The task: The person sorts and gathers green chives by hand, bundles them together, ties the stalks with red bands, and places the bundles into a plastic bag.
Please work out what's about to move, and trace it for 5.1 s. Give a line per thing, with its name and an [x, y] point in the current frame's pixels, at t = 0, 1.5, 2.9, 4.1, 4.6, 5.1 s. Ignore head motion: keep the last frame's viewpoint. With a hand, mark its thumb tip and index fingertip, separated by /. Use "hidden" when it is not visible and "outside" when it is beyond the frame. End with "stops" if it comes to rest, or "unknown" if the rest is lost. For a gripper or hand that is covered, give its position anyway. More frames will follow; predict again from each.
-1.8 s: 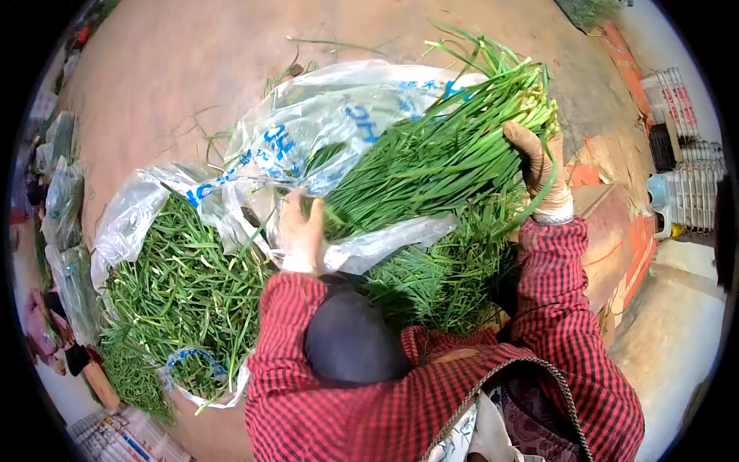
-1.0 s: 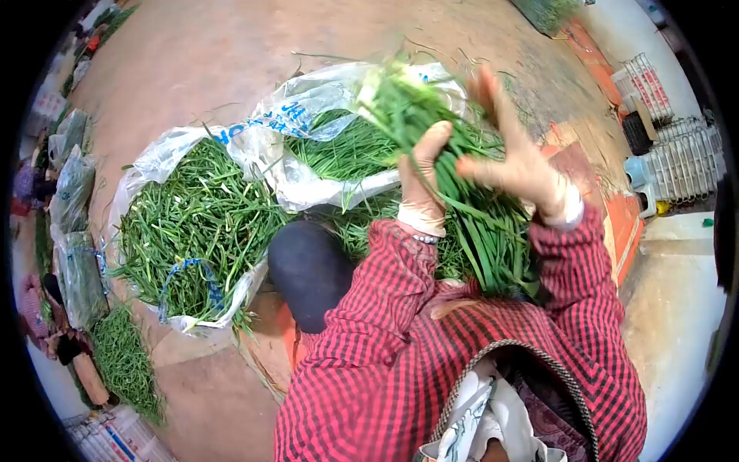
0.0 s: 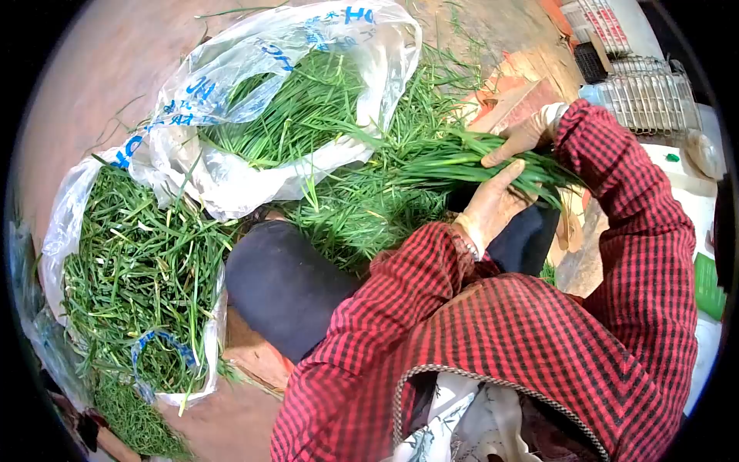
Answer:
bunch of green chives: [491, 165] [497, 202] [366, 294] [399, 303] [391, 306] [405, 289]
left hand: [516, 163]/[528, 162] [499, 265]/[496, 238] [377, 394]/[365, 356] [409, 382]/[403, 352] [402, 383]/[397, 356] [406, 378]/[402, 348]
right hand: [486, 175]/[486, 159] [544, 161]/[504, 145] [437, 230]/[410, 202] [442, 253]/[437, 221] [472, 161]/[468, 133] [440, 181]/[417, 167]

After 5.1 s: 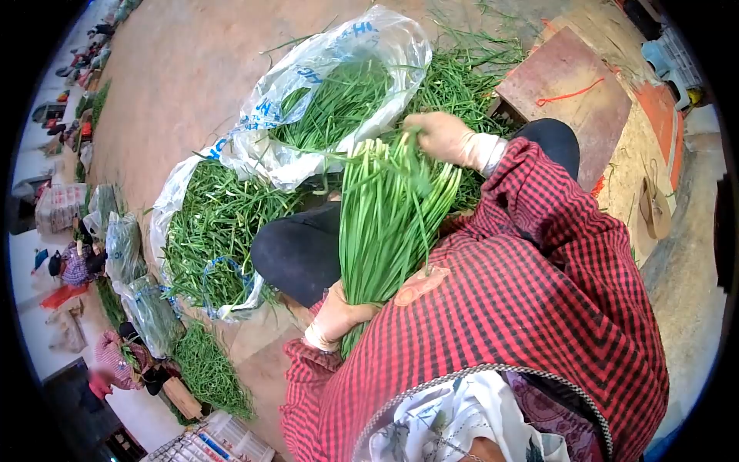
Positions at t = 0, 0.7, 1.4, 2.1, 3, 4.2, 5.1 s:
bunch of green chives: [383, 225] [395, 224] [391, 220] [377, 218] [371, 232] [392, 244] [391, 246]
left hand: [379, 309]/[382, 281] [384, 308]/[389, 278] [383, 301]/[384, 264] [343, 288]/[346, 233] [328, 295]/[337, 246] [337, 293]/[356, 258] [338, 292]/[351, 261]
right hand: [418, 136]/[401, 129] [414, 118]/[408, 109] [408, 135]/[406, 106] [416, 144]/[405, 125] [474, 106]/[484, 101] [418, 176]/[412, 147] [423, 173]/[416, 159]

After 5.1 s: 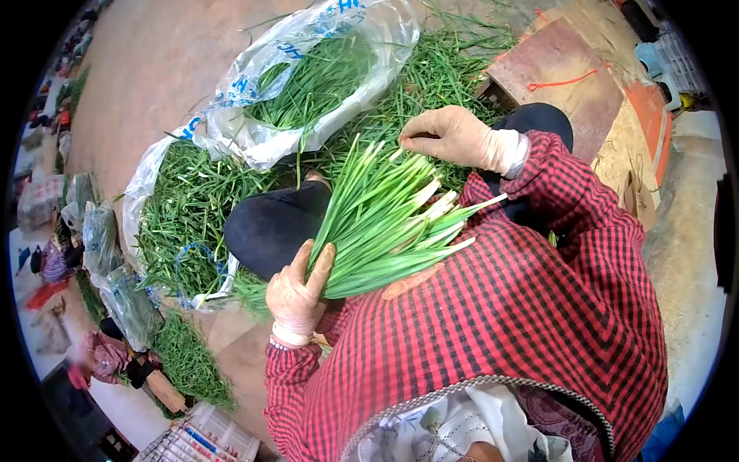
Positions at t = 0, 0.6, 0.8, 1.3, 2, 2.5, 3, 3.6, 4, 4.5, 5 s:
bunch of green chives: [372, 229] [360, 223] [361, 223] [346, 215] [334, 197] [324, 183] [350, 195] [379, 193] [388, 197] [354, 194] [336, 188]
left hand: [315, 279]/[329, 245] [302, 279]/[316, 240] [303, 272]/[319, 240] [302, 282]/[309, 226] [306, 268]/[291, 218] [340, 262]/[328, 224] [353, 281]/[348, 245] [372, 277]/[367, 240] [376, 282]/[377, 242] [355, 279]/[353, 246] [344, 278]/[344, 250]
right hand: [409, 151]/[401, 136] [438, 172]/[432, 169] [428, 149]/[425, 146] [436, 140]/[433, 131] [462, 48]/[450, 59] [377, 140]/[391, 110] [443, 68]/[444, 52] [387, 116]/[381, 91] [414, 118]/[395, 98] [479, 64]/[482, 57] [459, 59]/[458, 53]

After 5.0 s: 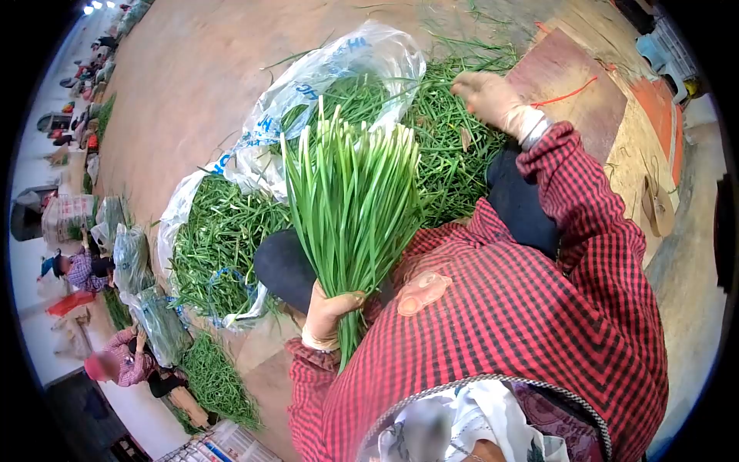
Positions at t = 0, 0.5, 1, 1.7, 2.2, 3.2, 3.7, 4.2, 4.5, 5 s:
bunch of green chives: [350, 219] [368, 219] [367, 221] [299, 196] [392, 134] [457, 128] [398, 196] [404, 214] [415, 212] [416, 207]
left hand: [358, 298]/[358, 273] [371, 298]/[368, 270] [370, 298]/[368, 267] [317, 275]/[312, 238] [383, 205]/[357, 156] [346, 228]/[359, 228] [314, 185]/[331, 137] [321, 177]/[342, 126] [342, 158]/[367, 135] [332, 151]/[353, 131]
right hand: [453, 92]/[454, 86] [410, 152]/[405, 143] [428, 141]/[426, 130] [411, 136]/[405, 156] [391, 186]/[377, 142] [483, 167]/[443, 145] [428, 214]/[397, 179] [392, 180]/[386, 165] [307, 140]/[312, 138] [354, 120]/[340, 86]

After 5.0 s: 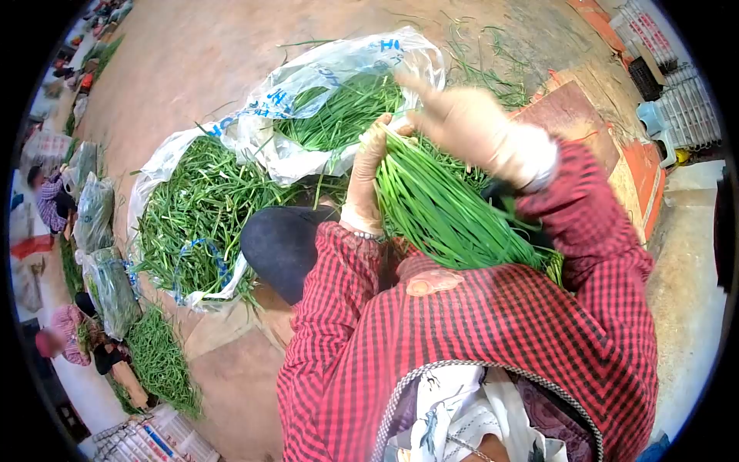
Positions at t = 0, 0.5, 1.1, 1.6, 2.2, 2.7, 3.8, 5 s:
bunch of green chives: [445, 208] [438, 226] [453, 214] [378, 185] [417, 142] [522, 149] [607, 170] [564, 149]
left hand: [381, 133]/[395, 121] [388, 146]/[390, 132] [397, 138]/[396, 122] [276, 127]/[272, 114] [424, 77]/[398, 44] [509, 59]/[516, 50] [610, 193]/[601, 148] [561, 106]/[554, 97]
right hand: [411, 109]/[403, 74] [396, 175]/[398, 150] [422, 150]/[430, 150] [452, 202]/[434, 149] [422, 201]/[419, 71] [538, 127]/[518, 96] [603, 143]/[596, 120] [558, 120]/[567, 105]

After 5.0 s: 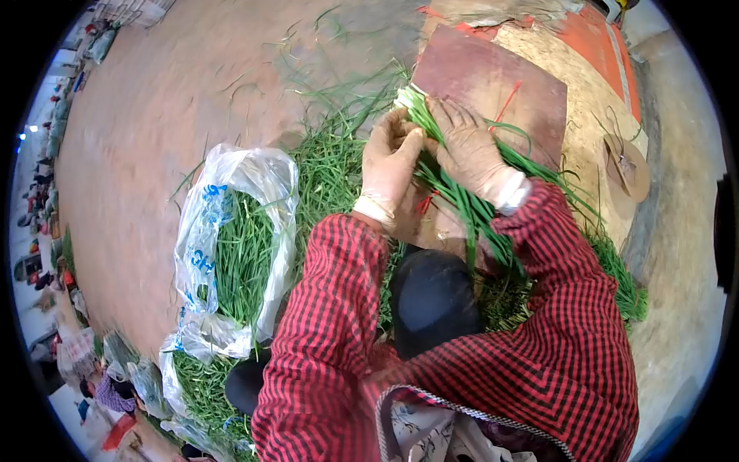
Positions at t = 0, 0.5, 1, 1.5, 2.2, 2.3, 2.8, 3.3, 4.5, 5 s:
bunch of green chives: [464, 179] [465, 176] [465, 119] stops
clear plastic bag with blue print: [234, 248] [239, 248] [239, 257] [228, 263] [219, 287] [219, 287] [213, 280] [214, 279] [219, 259] [219, 259]
bunch of green chives: hidden hidden hidden hidden hidden hidden [225, 292] [222, 305] [159, 269] [245, 356]
left hand: [417, 132]/[403, 114] [225, 283]/[228, 278] [189, 294]/[189, 291] [186, 309]/[182, 310] [184, 313]/[181, 309] [183, 313]/[181, 308] [181, 314]/[178, 310] [184, 312]/[180, 308] [191, 348]/[162, 315] [212, 342]/[219, 339]
right hand: [432, 143]/[436, 101] [371, 139]/[362, 98] [224, 227]/[222, 212] [203, 266]/[194, 254] [215, 283]/[208, 280] [212, 284]/[205, 281] [222, 279]/[211, 278] [210, 294]/[203, 297] [151, 269]/[153, 259] [282, 383]/[233, 328]

